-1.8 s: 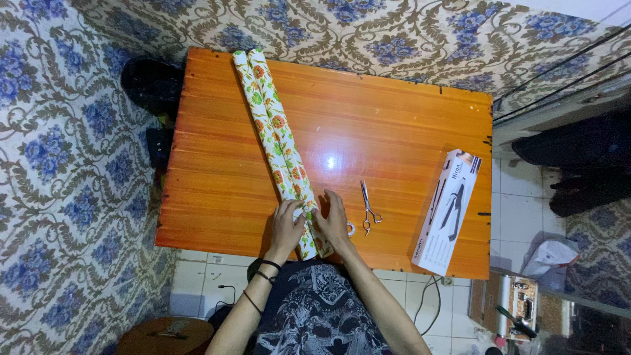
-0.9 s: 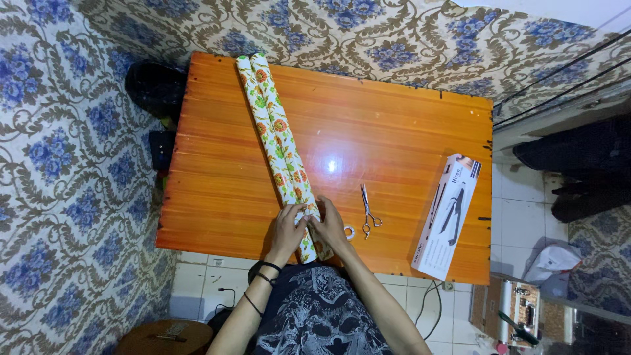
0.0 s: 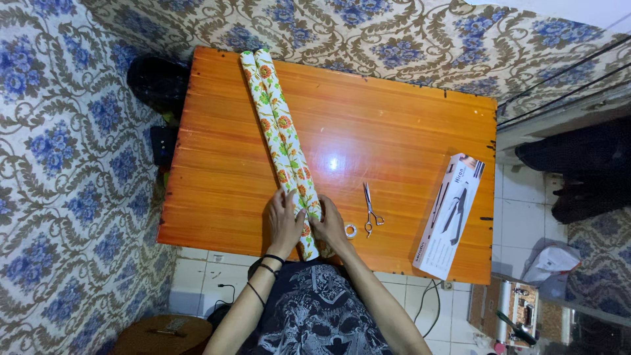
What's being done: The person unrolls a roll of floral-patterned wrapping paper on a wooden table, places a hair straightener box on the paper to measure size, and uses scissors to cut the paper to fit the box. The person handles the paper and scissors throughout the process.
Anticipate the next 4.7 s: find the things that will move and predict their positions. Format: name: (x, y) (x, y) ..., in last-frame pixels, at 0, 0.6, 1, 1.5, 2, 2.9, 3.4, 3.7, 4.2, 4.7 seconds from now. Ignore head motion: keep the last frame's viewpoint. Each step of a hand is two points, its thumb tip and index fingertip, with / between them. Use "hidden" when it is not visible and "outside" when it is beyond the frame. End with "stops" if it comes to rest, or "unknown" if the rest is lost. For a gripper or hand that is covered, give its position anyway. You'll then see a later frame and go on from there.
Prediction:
floral wrapping paper: (283, 150) (281, 155) (281, 159) (273, 163) (276, 164) (286, 160) (301, 165) (293, 169) (302, 184) (304, 166)
left hand: (303, 211)/(293, 192) (303, 219)/(288, 200) (273, 215)/(259, 194) (254, 212)/(239, 189) (254, 209)/(238, 191) (285, 210)/(290, 207) (313, 209)/(312, 205) (299, 205)/(295, 175) (281, 194)/(288, 183) (283, 189)/(285, 184)
right hand: (310, 217)/(319, 196) (317, 216)/(313, 198) (324, 212)/(327, 194) (328, 208)/(327, 193) (343, 202)/(337, 186) (342, 178)/(337, 159) (317, 225)/(317, 215) (332, 221)/(326, 211) (367, 203)/(363, 197) (393, 190)/(392, 187)

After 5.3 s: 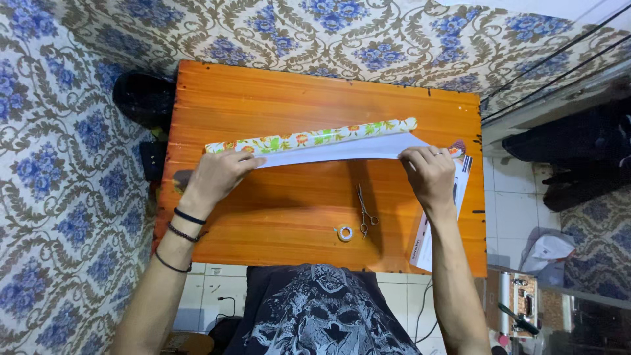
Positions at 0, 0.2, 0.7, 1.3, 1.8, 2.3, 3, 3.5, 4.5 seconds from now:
floral wrapping paper: (315, 148) (311, 148) (323, 153) (321, 159) (295, 173) (277, 169) (277, 171) (274, 170) (288, 162)
left hand: (251, 165)/(263, 161) (232, 166)/(247, 161) (220, 161)/(225, 152) (201, 126)/(202, 122) (210, 120)/(209, 122) (192, 135)/(191, 135) (209, 147)/(205, 146) (206, 146)/(202, 148) (195, 179)/(194, 183)
right hand: (403, 158)/(404, 159) (412, 152)/(415, 152) (439, 141)/(443, 139) (504, 98)/(504, 87) (445, 110)/(462, 98) (381, 176)/(390, 172) (340, 159)/(338, 163) (346, 159)/(332, 154) (367, 143)/(368, 137)

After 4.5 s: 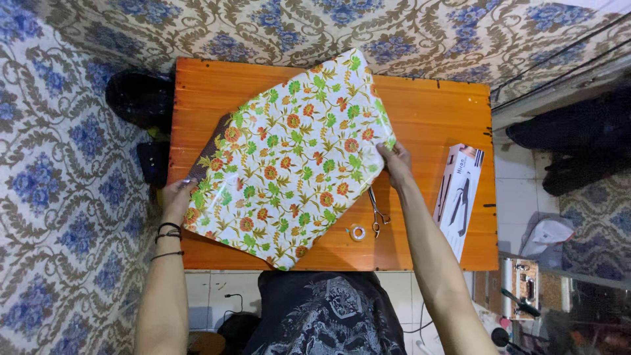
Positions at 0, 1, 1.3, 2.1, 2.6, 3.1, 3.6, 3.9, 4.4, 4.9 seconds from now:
floral wrapping paper: (294, 163) (304, 172) (311, 173) (309, 177) (309, 177) (311, 172) (318, 176) (320, 181) (306, 180) (315, 186)
left hand: (196, 181)/(195, 185) (220, 213)/(205, 203) (246, 186)/(227, 172) (248, 129)/(244, 145) (249, 128)/(254, 125) (239, 133)/(235, 111) (249, 136)/(235, 123) (254, 200)/(255, 193) (244, 244)/(246, 233) (243, 248)/(241, 244)
right hand: (378, 143)/(378, 136) (375, 181)/(378, 173) (378, 181)/(380, 171) (378, 186)/(383, 174) (378, 186)/(383, 173) (381, 185)/(389, 172) (388, 188)/(396, 179) (390, 192)/(397, 184) (377, 225)/(378, 220) (389, 231)/(392, 228)

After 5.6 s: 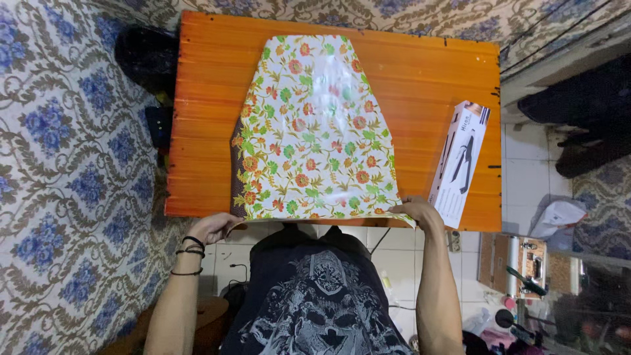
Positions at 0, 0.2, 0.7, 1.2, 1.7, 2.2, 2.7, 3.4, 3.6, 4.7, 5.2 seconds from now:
floral wrapping paper: (314, 143) (319, 142) (324, 142) (332, 133) (330, 125) (338, 123) (350, 105) (371, 79) (380, 63) (364, 81) (379, 111)
left hand: (240, 217)/(241, 225) (223, 211)/(230, 201) (242, 216)/(244, 202) (244, 178)/(256, 183) (244, 160)/(246, 157) (236, 153)/(239, 160) (263, 144)/(260, 143) (261, 108)/(264, 106) (250, 92)/(258, 91) (222, 50)/(237, 65) (192, 44)/(237, 47)
right hand: (391, 210)/(397, 210) (391, 205)/(396, 202) (398, 202)/(410, 189) (415, 193)/(418, 181) (418, 191)/(414, 177) (446, 165)/(445, 162) (460, 137)/(455, 136) (497, 99)/(489, 100) (517, 85)/(507, 86) (505, 73)/(503, 59) (518, 60)/(513, 55)

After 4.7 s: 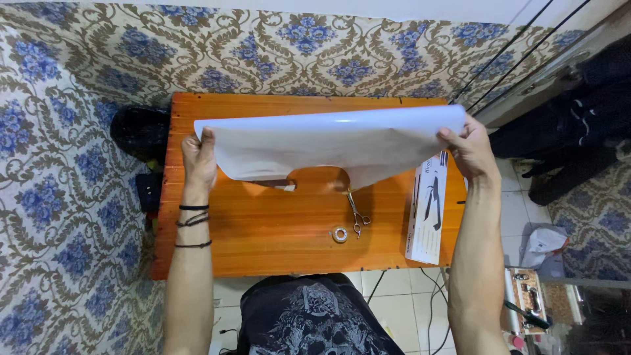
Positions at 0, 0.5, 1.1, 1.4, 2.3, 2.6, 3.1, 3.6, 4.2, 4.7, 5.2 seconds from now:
floral wrapping paper: (330, 143) (349, 164) (362, 155) (359, 158) (326, 184) (329, 182) (321, 194) (305, 205) (311, 209) (306, 218) (293, 207)
left hand: (208, 131)/(221, 140) (182, 131)/(220, 126) (268, 143)/(265, 144) (250, 137)/(256, 142) (216, 131)/(226, 137) (232, 157)/(238, 154) (220, 158)/(226, 165) (208, 166)/(218, 163) (222, 215)/(227, 215) (200, 203)/(208, 204) (193, 205)/(193, 174)
right hand: (444, 126)/(440, 115) (452, 115)/(448, 111) (455, 108)/(450, 103) (473, 111)/(462, 106) (430, 133)/(420, 132) (436, 136)/(427, 132) (414, 161)/(415, 148) (399, 177)/(396, 170) (407, 185)/(404, 177) (397, 200)/(391, 196) (396, 193)/(396, 172)

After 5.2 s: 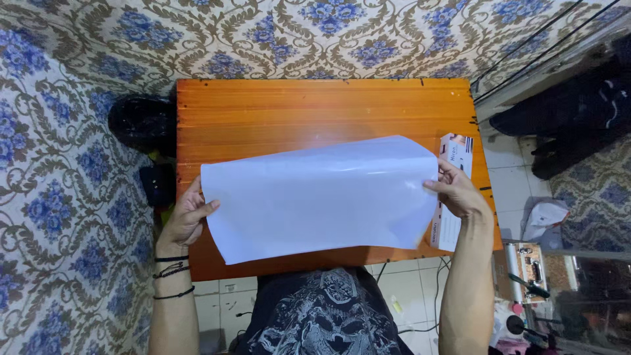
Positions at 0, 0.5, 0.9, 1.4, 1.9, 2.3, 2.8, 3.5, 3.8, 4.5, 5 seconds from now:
floral wrapping paper: (320, 200) (317, 201) (318, 204) (314, 151) (270, 103) (280, 157) (289, 163) (295, 177) (296, 177) (324, 177) (335, 172)
left hand: (218, 202)/(214, 168) (208, 202)/(203, 168) (216, 232)/(209, 178) (193, 160)/(179, 109) (118, 126)/(83, 66) (188, 236)/(160, 193) (260, 252)/(254, 235) (290, 257)/(292, 254) (299, 256)/(305, 252) (278, 217)/(274, 221) (241, 178)/(234, 177)
right hand: (426, 182)/(424, 160) (423, 186)/(426, 152) (421, 187)/(425, 150) (435, 131)/(440, 89) (437, 71)/(453, 12) (413, 103)/(411, 61) (397, 154)/(392, 135) (397, 160)/(395, 153) (395, 177)/(397, 173) (410, 184)/(410, 178) (426, 177)/(426, 167)

